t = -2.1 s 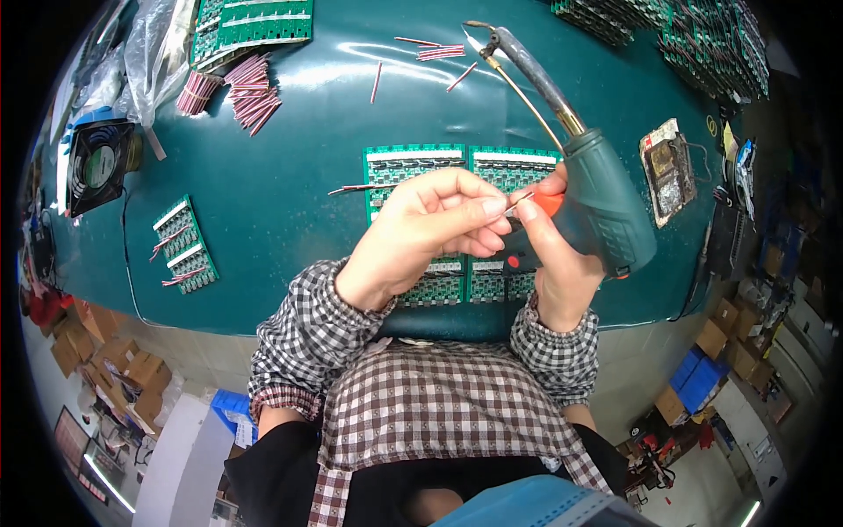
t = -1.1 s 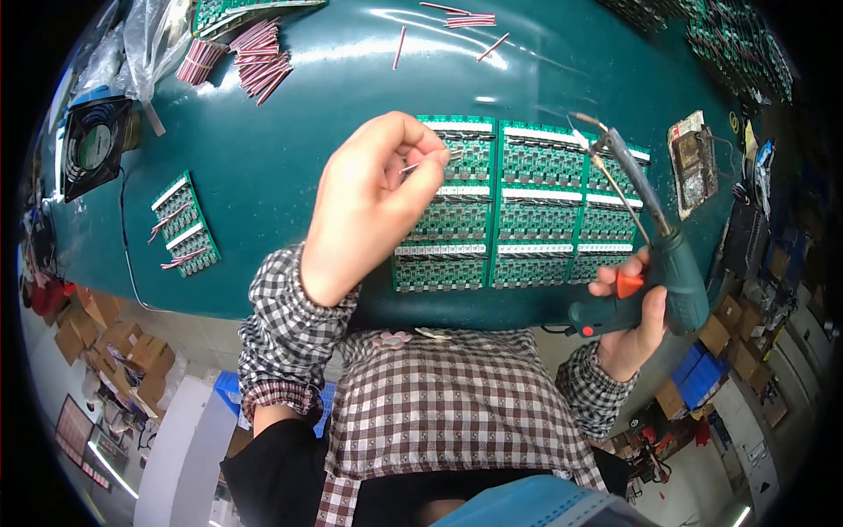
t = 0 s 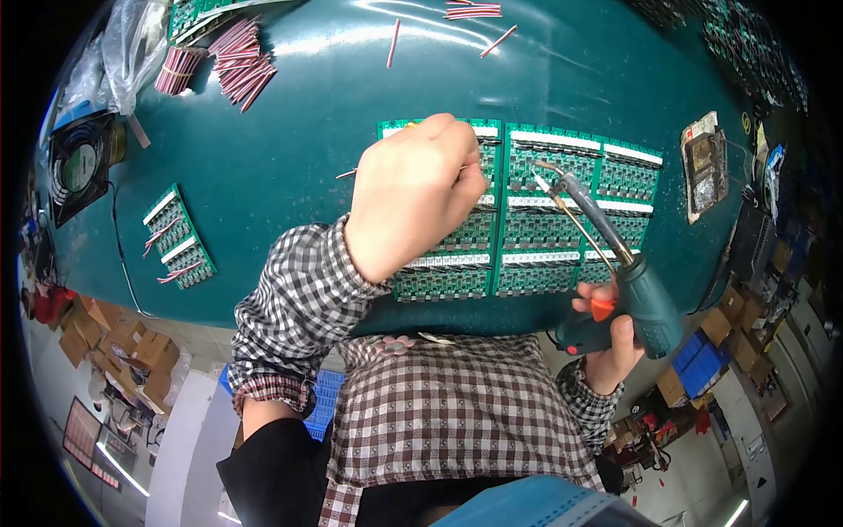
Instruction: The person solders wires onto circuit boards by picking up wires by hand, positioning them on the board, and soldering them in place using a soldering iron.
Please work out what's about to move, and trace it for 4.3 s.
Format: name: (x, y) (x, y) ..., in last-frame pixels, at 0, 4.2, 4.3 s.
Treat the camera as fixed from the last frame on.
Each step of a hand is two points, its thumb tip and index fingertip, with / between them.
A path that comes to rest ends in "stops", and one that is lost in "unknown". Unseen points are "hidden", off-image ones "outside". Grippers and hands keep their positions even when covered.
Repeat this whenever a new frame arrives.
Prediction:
green soldering gun with orange trigger: (641, 286) (601, 277) (601, 278)
right hand: (622, 319)/(613, 279) (556, 318)/(598, 271) (556, 318)/(599, 270)

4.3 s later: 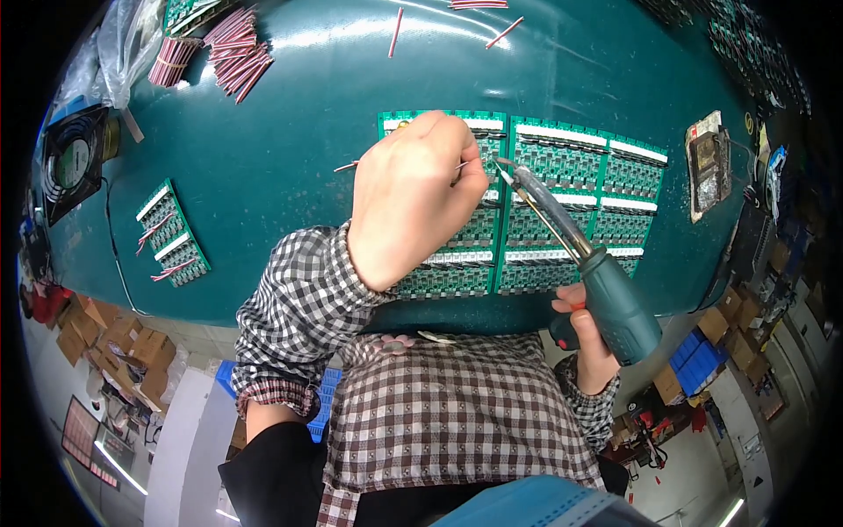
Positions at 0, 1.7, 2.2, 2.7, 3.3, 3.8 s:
green soldering gun with orange trigger: (605, 277) (601, 278) (601, 278) (599, 277) (703, 312) (723, 308)
short red and white wire: (465, 165) (467, 164) (466, 165) (461, 165) (446, 170) (442, 167)
right hand: (559, 317)/(602, 269) (553, 318)/(592, 274) (552, 318)/(592, 273) (563, 313)/(577, 286) (687, 333)/(684, 300) (706, 317)/(707, 299)

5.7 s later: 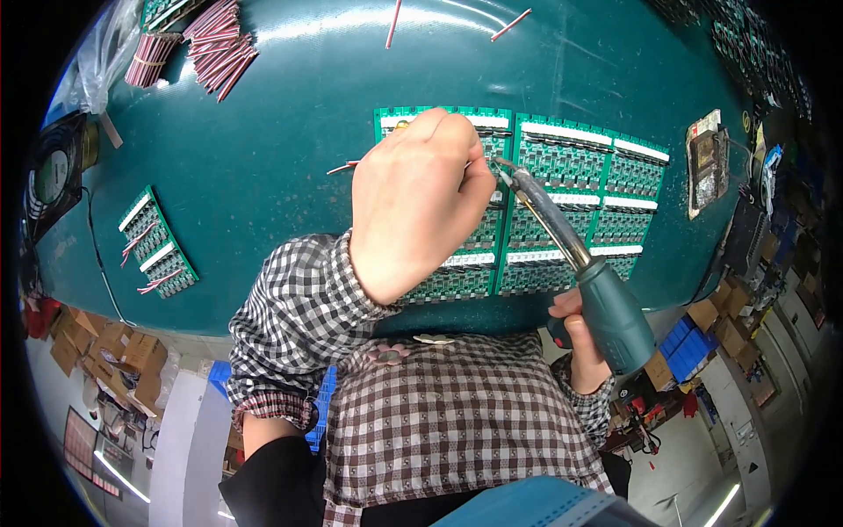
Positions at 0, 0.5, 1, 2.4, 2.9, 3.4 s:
right hand: (550, 324)/(597, 276) (551, 326)/(595, 276) (555, 327)/(598, 278) (570, 316)/(572, 293) stops

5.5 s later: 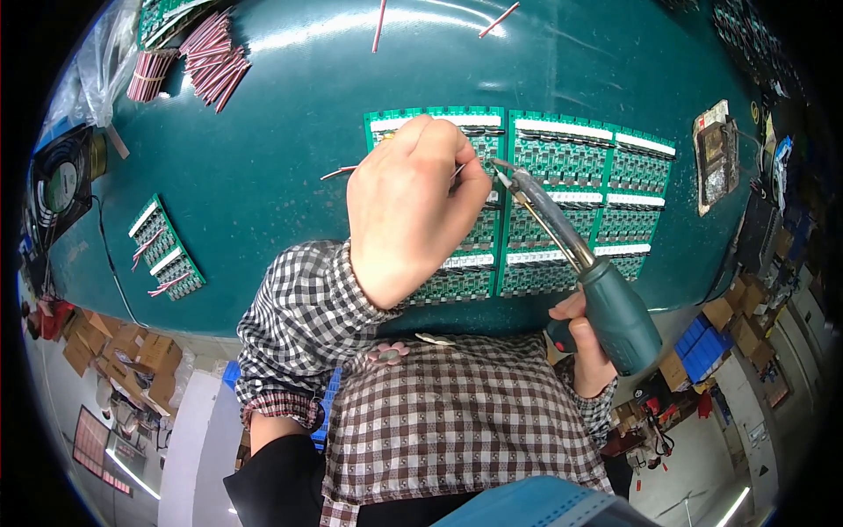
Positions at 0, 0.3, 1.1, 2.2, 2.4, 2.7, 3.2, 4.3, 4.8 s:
green soldering gun with orange trigger: (607, 287) (608, 287) (662, 269) (679, 278) (721, 315) (721, 295) (659, 313) (624, 278) (619, 278)
short red and white wire: (460, 170) (459, 170) (463, 165) (485, 163) (461, 163) (446, 157) (605, 214) (471, 158) hidden
left hand: (462, 166)/(459, 160) (462, 166)/(459, 160) (452, 207)/(482, 170) (453, 181)/(469, 162) (453, 167)/(457, 164) (440, 157)/(446, 149) (593, 221)/(596, 205) (443, 159)/(450, 156) (454, 163)/(462, 159)
right hand: (574, 320)/(578, 287) (576, 319)/(580, 286) (645, 306)/(638, 259) (667, 313)/(650, 272) (707, 337)/(700, 302) (704, 294)/(712, 287) (647, 342)/(625, 301) (611, 311)/(594, 274) (597, 314)/(589, 274)

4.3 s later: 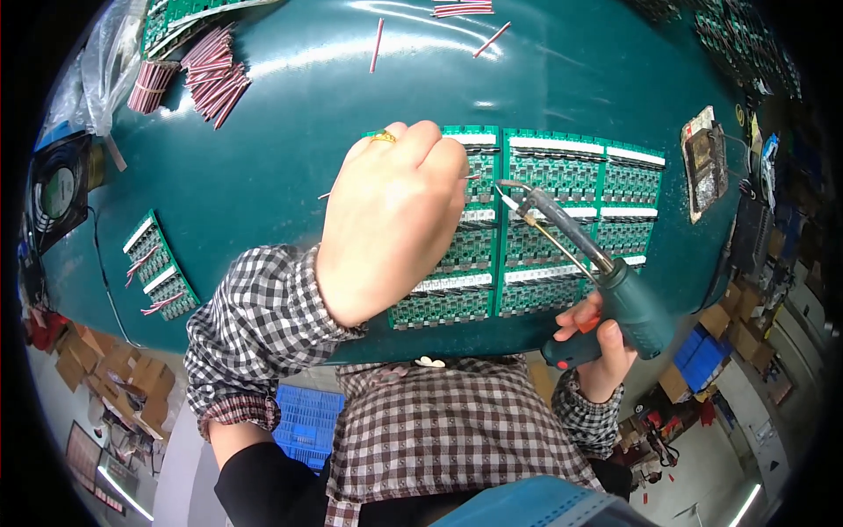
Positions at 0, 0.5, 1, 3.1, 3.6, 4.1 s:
green soldering gun with orange trigger: (624, 290) (619, 290) (618, 288) (608, 304) stops
right hand: (613, 323)/(594, 288) (600, 327)/(589, 289) (600, 325)/(587, 286) (580, 334)/(576, 310) (580, 338)/(580, 311) (565, 351)/(595, 297)

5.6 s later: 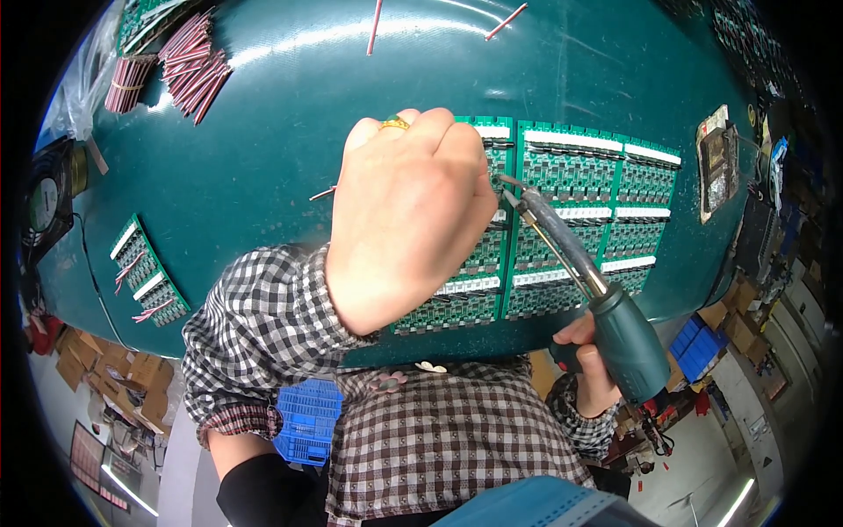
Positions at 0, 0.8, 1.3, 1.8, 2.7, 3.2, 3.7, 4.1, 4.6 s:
green soldering gun with orange trigger: (618, 315) (620, 325) (657, 306) (735, 315) (664, 321) (649, 321) (604, 320) stops
short red and white wire: hidden hidden (477, 175) (455, 173) (600, 219) (528, 191) (470, 174) hidden hidden
left hand: (461, 178)/(463, 174) (464, 179)/(466, 177) (457, 180)/(462, 177) (447, 176)/(448, 161) (587, 214)/(598, 220) (449, 205)/(459, 180) (459, 181)/(455, 174) (459, 180)/(461, 175) (461, 181)/(463, 176)
right hand: (580, 351)/(591, 308) (570, 361)/(590, 320) (640, 341)/(626, 302) (719, 310)/(727, 301) (654, 352)/(622, 319) (633, 352)/(622, 313) (552, 353)/(586, 310) (546, 353)/(569, 323) (545, 351)/(570, 320)

